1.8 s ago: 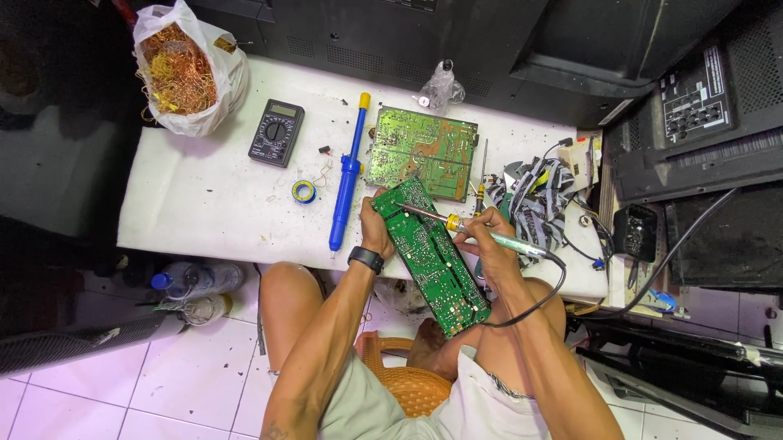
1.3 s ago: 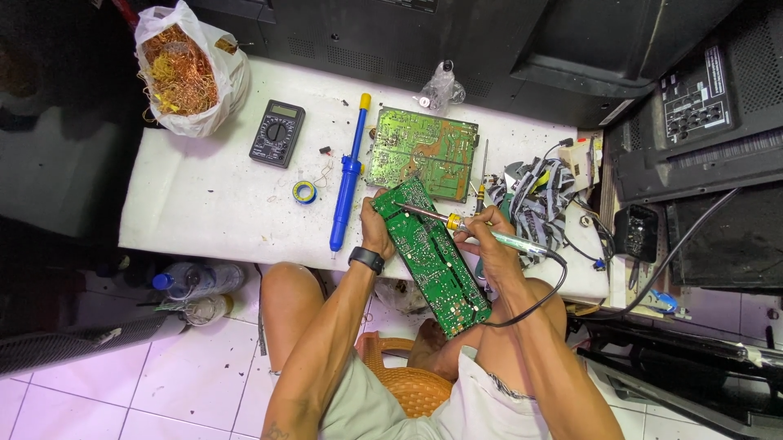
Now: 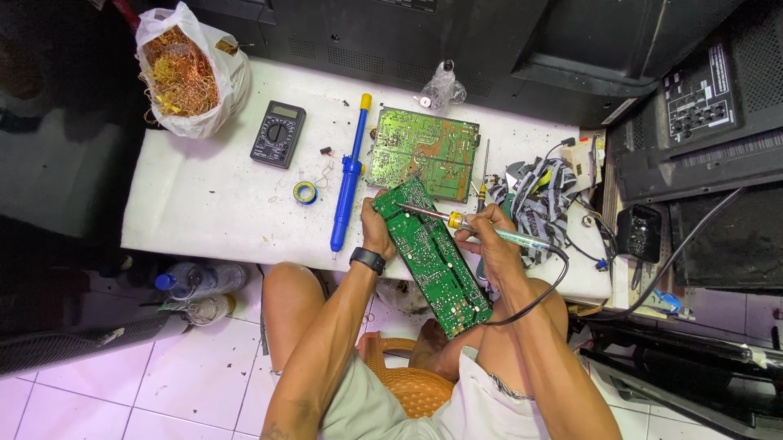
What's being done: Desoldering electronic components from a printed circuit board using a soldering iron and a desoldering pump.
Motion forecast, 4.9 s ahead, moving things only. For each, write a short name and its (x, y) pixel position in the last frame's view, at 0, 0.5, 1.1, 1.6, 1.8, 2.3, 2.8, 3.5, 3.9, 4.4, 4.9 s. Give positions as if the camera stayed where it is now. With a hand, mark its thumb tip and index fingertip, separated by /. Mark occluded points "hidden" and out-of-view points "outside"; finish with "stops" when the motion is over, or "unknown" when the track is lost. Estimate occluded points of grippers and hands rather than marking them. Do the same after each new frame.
left hand: (374, 198)/(382, 207) (374, 198)/(382, 206) (377, 198)/(387, 203) (379, 199)/(387, 204) (376, 199)/(385, 205) (376, 199)/(384, 205) (375, 198)/(383, 207) (389, 193)/(402, 194) (383, 193)/(393, 193) (389, 195)/(399, 193) (382, 182)/(405, 183)

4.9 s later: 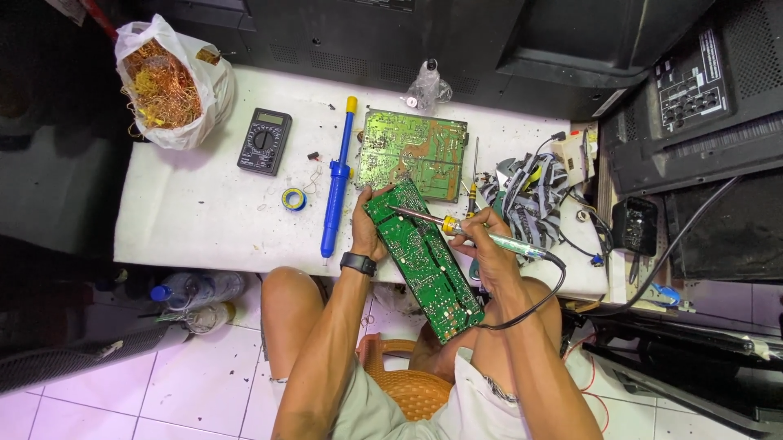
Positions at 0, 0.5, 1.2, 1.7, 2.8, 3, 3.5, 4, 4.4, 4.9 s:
blue and yellow desoldering pump: (339, 176) (339, 176) (339, 176) (339, 176) (339, 176) (339, 176) (339, 176) (339, 176) (338, 177) (250, 199)
left hand: (369, 187)/(393, 186) (370, 186)/(393, 190) (373, 187)/(389, 193) (374, 189)/(391, 195) (366, 184)/(388, 196) (367, 185)/(390, 194) (352, 185)/(380, 191) (373, 194)/(380, 191) (350, 201)/(325, 176) (257, 220)/(247, 200)
right hand: (463, 222)/(469, 226) (467, 222)/(471, 227) (465, 225)/(469, 229) (468, 225)/(475, 230) (467, 226)/(471, 233) (467, 226)/(473, 232) (464, 226)/(468, 232) (449, 219)/(455, 222) stops

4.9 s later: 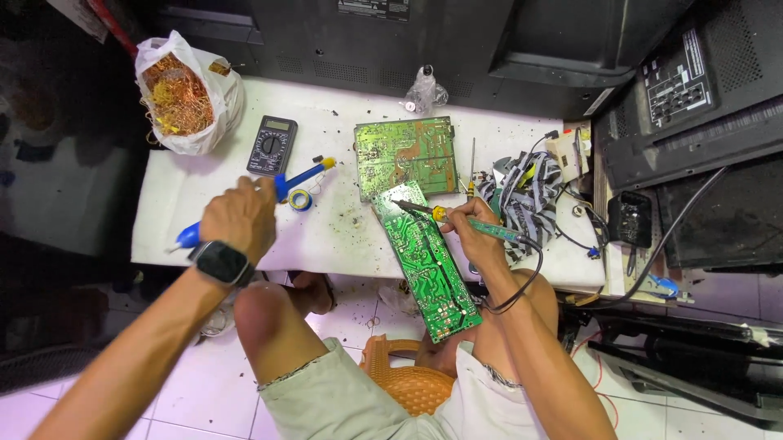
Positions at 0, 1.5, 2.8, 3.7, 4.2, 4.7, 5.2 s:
blue and yellow desoldering pump: (259, 198) (291, 203) (295, 206) (307, 155) (320, 137) (330, 134) (334, 137)
left hand: (265, 217)/(257, 198) (308, 200)/(303, 206) (311, 207)/(308, 216) (325, 157)/(315, 142) (336, 139)/(323, 124) (348, 139)/(336, 123) (353, 146)/(340, 127)

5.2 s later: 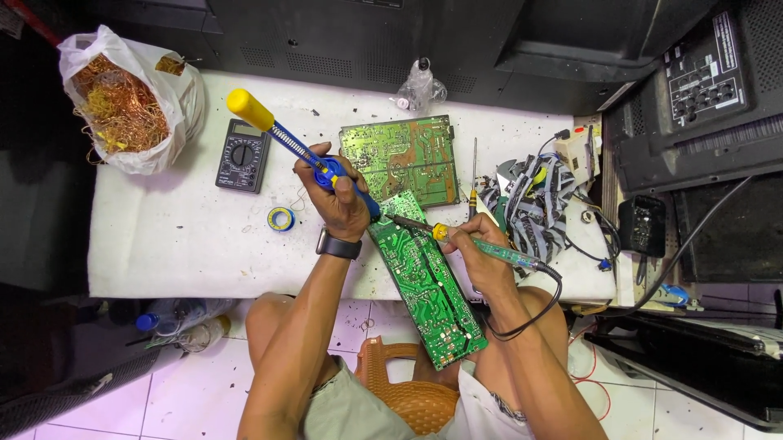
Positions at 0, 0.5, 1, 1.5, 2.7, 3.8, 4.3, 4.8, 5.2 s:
soldering iron: (460, 238) (461, 239) (499, 242) (482, 242) (477, 257) (494, 259) (526, 265) (443, 291) (436, 287)
blue and yellow desoldering pump: (318, 164) (322, 162) (364, 185) (258, 181) (383, 294) (430, 289) (422, 283) (337, 224) (339, 221)
left hand: (343, 177)/(325, 149) (345, 174)/(329, 146) (390, 199)/(373, 168) (272, 187)/(268, 164) (375, 298)/(392, 280) (465, 289)/(482, 283) (426, 289)/(439, 278) (354, 228)/(348, 219) (358, 225)/(351, 217)
right hand: (448, 231)/(453, 232) (449, 231)/(454, 232) (490, 229)/(494, 230) (474, 231)/(476, 233) (480, 252)/(478, 241) (498, 252)/(495, 245) (539, 259)/(532, 254) (430, 283)/(438, 277) (424, 278)/(430, 272)

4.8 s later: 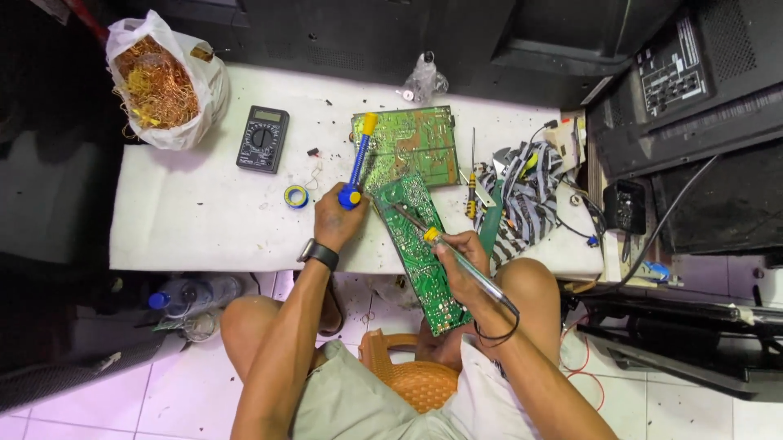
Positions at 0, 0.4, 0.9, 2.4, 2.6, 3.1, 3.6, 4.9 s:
soldering iron: (449, 251) (442, 247) (441, 247) (429, 262) (432, 260) (438, 246) (446, 221) (439, 248)
right hand: (438, 242)/(444, 239) (432, 239)/(437, 235) (430, 240)/(436, 235) (418, 260)/(426, 256) (423, 256)/(430, 254) (428, 243)/(437, 241) (429, 217)/(436, 214) (424, 244)/(435, 240)

